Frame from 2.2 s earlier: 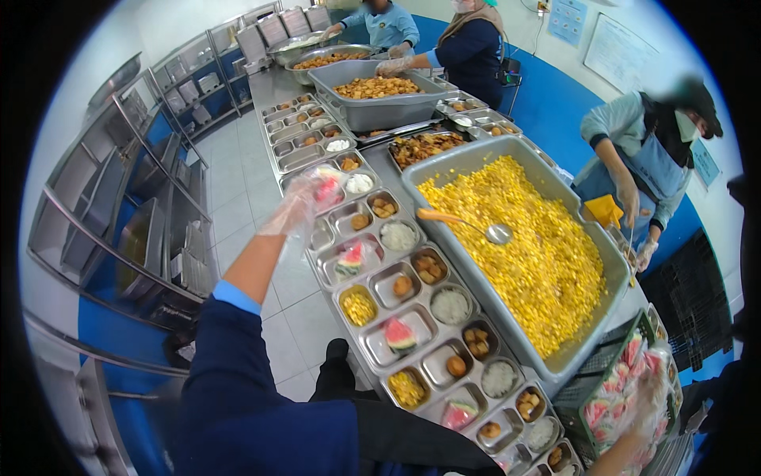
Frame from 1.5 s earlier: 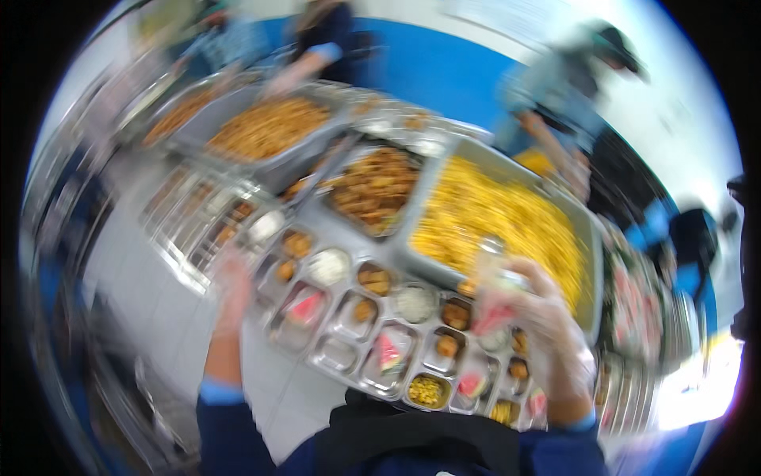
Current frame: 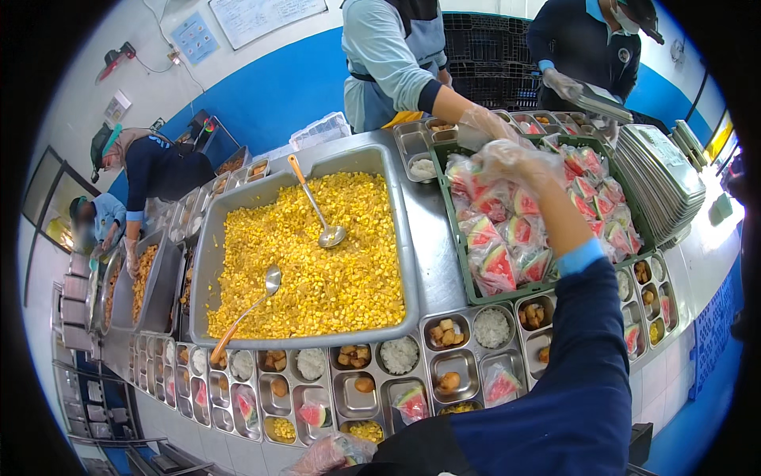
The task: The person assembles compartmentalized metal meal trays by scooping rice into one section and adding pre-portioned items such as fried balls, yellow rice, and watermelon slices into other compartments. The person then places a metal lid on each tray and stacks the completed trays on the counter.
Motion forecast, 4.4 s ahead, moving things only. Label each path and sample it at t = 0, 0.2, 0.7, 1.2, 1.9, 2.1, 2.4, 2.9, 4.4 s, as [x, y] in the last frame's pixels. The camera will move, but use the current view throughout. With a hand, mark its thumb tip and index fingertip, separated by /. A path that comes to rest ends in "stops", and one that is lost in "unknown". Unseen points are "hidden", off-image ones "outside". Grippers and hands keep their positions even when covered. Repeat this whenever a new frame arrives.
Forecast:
wrapped watermelon slice: [347, 451] [344, 453] [238, 437] [162, 442] [135, 369] [141, 367] [137, 371] [118, 377] hidden
wrapped watermelon slice: hidden hidden hidden [168, 378] [163, 374] [159, 374] [159, 381] [138, 378] hidden
left hand: [340, 441]/[356, 437] [338, 453]/[351, 444] [232, 432]/[246, 432] [164, 439]/[169, 435] [137, 370]/[137, 369] [144, 364]/[148, 364] [143, 369]/[142, 364] [147, 397]/[145, 380] [391, 416]/[397, 391]
right hand: [483, 173]/[482, 164] [460, 183]/[458, 170] [467, 165]/[466, 139] [149, 389]/[153, 338] [157, 371]/[159, 358] [162, 378]/[158, 361] [163, 382]/[160, 368] [143, 400]/[145, 390] [561, 234]/[565, 219]

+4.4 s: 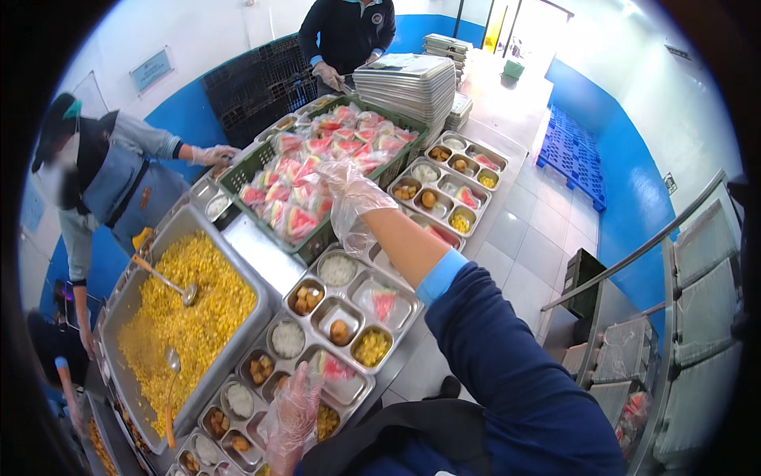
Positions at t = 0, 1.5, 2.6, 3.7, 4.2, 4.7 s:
metal compartment meal tray: [466, 161] [504, 128] [510, 98] [492, 125] [478, 108] [483, 94]
metal lid with label: [404, 64] [404, 64] [401, 58] [488, 125] [474, 107] [477, 94]
metal lid with label: hidden hidden hidden [437, 58] [437, 58] [412, 67]
left hand: [318, 389]/[304, 366] [428, 106]/[414, 99] [392, 59]/[378, 71] [491, 135]/[477, 138] [488, 89]/[480, 79] [392, 95]/[381, 90]
right hand: [312, 167]/[315, 159] [513, 132]/[510, 131] [433, 53]/[424, 60] [503, 113]/[500, 115] [489, 99]/[488, 96] [431, 61]/[425, 66]

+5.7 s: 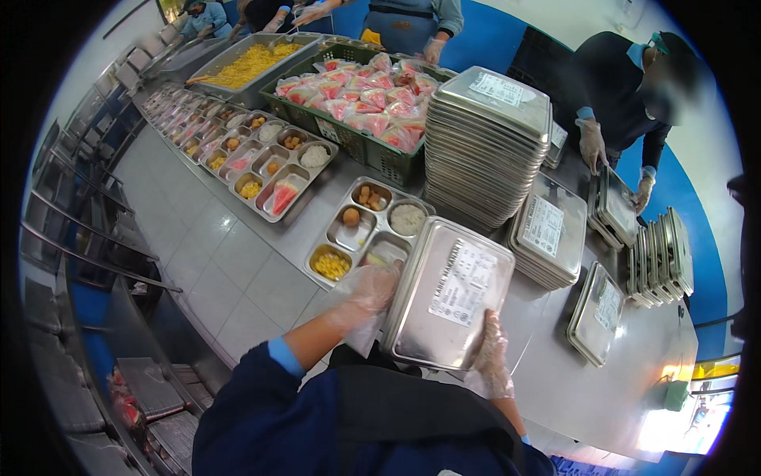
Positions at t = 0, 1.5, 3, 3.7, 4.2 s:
metal compartment meal tray: [369, 234] [599, 317] [593, 304] stops
metal compartment meal tray: [283, 174] [283, 174] [292, 174] [381, 247] [417, 274]
metal lid with label: [449, 293] [606, 307] [603, 294] stops
metal lid with label: [496, 104] [496, 104] [469, 218] [381, 239] [421, 267]
left hand: [383, 270]/[383, 266] [597, 292]/[587, 283] [318, 197]/[316, 201] [350, 225]/[342, 217] [386, 258]/[389, 252]
right hand: [492, 313]/[479, 311] [615, 333]/[621, 328] [505, 256]/[498, 252] [418, 239]/[425, 251] [449, 309]/[451, 319]

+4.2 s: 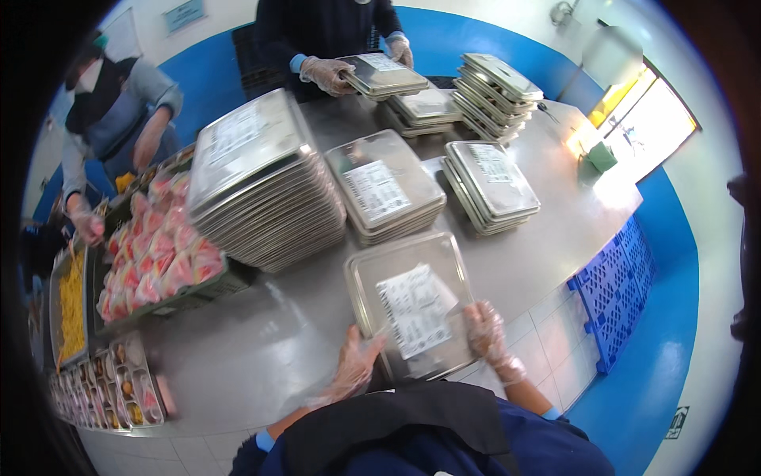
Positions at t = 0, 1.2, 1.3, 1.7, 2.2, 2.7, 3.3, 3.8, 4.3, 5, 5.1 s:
metal compartment meal tray: [410, 313] [448, 217] [448, 217] [448, 217] [448, 217] [448, 217] [448, 217] [448, 217] hidden hidden hidden
metal compartment meal tray: [134, 381] [134, 381] [134, 381] [134, 381] [134, 381] [130, 410] [207, 402] [260, 392] [450, 229] [454, 213] [454, 213]
metal lid with label: [410, 306] [448, 210] [448, 210] [448, 210] [448, 210] [448, 210] [448, 210] [448, 210] hidden hidden hidden
metal lid with label: [247, 145] [170, 225] [177, 218] [222, 162] [216, 156] [212, 275] [213, 388] [259, 385] [452, 218] [454, 205] [454, 205]
left hand: [382, 334]/[370, 324] [127, 298]/[129, 282] [124, 298]/[128, 284] [174, 232]/[174, 227] [129, 277]/[131, 270] [162, 412]/[161, 412] [188, 400]/[192, 395] [242, 411]/[240, 399] [417, 219]/[404, 215] [163, 279]/[156, 254] [148, 294]/[146, 267]
right hand: [468, 307]/[472, 310] [192, 233]/[203, 232] [202, 218]/[208, 216] [250, 174]/[254, 175] [215, 169]/[224, 165] [230, 318]/[233, 302] [225, 368]/[236, 360] [300, 393]/[310, 390] [492, 213]/[491, 220] [345, 219]/[351, 197] [267, 235]/[278, 220]

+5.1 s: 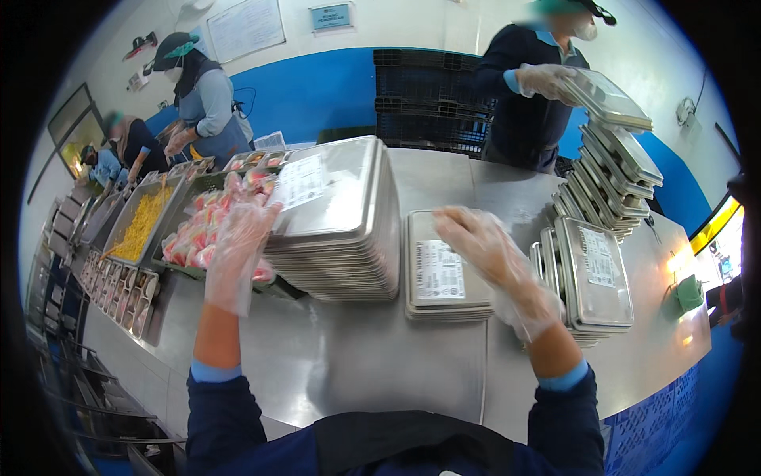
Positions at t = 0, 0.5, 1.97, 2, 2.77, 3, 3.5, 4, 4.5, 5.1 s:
metal compartment meal tray: [139, 304] [139, 304] [156, 327] [158, 328] [186, 356] [232, 390] [614, 286] [606, 269] hidden hidden
metal lid with label: [323, 188] [327, 187] [205, 343] [204, 341] [200, 352] [259, 384] [618, 273] [610, 261] hidden hidden
left hand: [268, 227]/[281, 201] [281, 194]/[294, 184] [158, 326]/[159, 322] [155, 325]/[159, 321] [178, 365]/[184, 356] [219, 387]/[234, 375] [594, 279]/[589, 276] [580, 268]/[573, 274] [250, 395]/[259, 392] [134, 372]/[145, 374]
right hand: [440, 226]/[446, 220] [376, 183]/[382, 187] [217, 332]/[230, 330] [215, 329]/[228, 328] [223, 367]/[240, 367] [299, 420]/[317, 421] [657, 285]/[650, 290] [654, 280]/[653, 268] [371, 416]/[371, 401] [293, 388]/[294, 379]

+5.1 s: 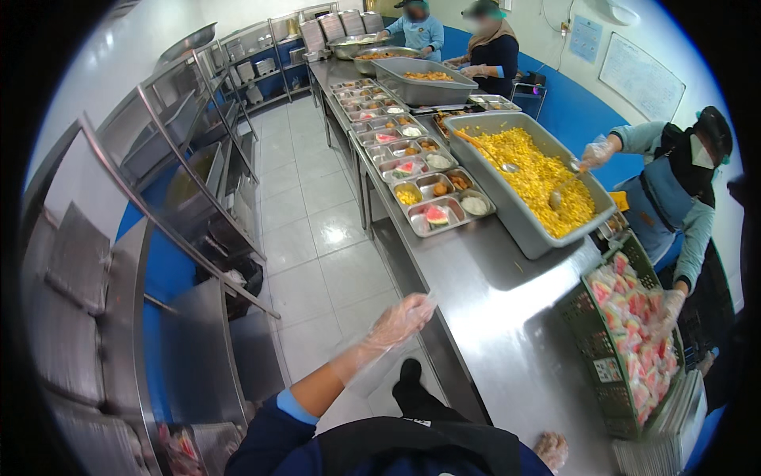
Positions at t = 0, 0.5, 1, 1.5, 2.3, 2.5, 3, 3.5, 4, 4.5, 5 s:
wrapped watermelon slice: [370, 117] [370, 117] [370, 117] [369, 118] [371, 132] [373, 138] [378, 172] [364, 111] [369, 120] stops
wrapped watermelon slice: hidden hidden [346, 82] hidden hidden hidden [354, 101] [339, 94] stops
wrapped watermelon slice: hidden [356, 101] [356, 101] [356, 98] [359, 108] [361, 111] [360, 132] [349, 103] stops
metal compartment meal tray: [442, 201] [442, 201] [447, 213] [428, 150] [437, 164] [435, 163] [440, 186] [387, 88] [394, 97] [402, 107] [402, 107]
metal compartment meal tray: [411, 162] [411, 162] [411, 162] [411, 156] [415, 169] [416, 166] [413, 164] [382, 90] hidden hidden hidden
metal compartment meal tray: [390, 133] [390, 133] [390, 133] [389, 134] [393, 147] [396, 151] [405, 181] [381, 96] [376, 106] stops
metal compartment meal tray: [375, 115] [375, 115] [375, 115] [375, 111] [379, 124] [381, 128] [388, 158] [369, 105] [373, 111] stops
metal compartment meal tray: [363, 100] [363, 100] [363, 100] [365, 96] [368, 104] [368, 106] [370, 122] [358, 101] stops
metal ladle with orange handle: [486, 151] [486, 151] [486, 151] [486, 151] [486, 151] [486, 151] [486, 151] [486, 151] [448, 118] [439, 118] [437, 113]
left hand: [432, 307]/[429, 311] [378, 198]/[383, 196] [351, 105]/[349, 108] [352, 107]/[354, 105] [358, 119]/[364, 115] [360, 120]/[364, 118] [363, 119]/[364, 119] [345, 97]/[347, 95] [285, 97]/[286, 95] [300, 99]/[302, 97] [302, 98]/[305, 96]
right hand: [549, 436]/[556, 430] [530, 321]/[536, 316] [428, 215]/[443, 215] [419, 211]/[440, 213] [411, 202]/[430, 210] [414, 203]/[432, 209] [429, 225]/[444, 219] [387, 73]/[392, 77] [403, 79]/[411, 76] [406, 90]/[407, 85] [402, 81]/[409, 82]

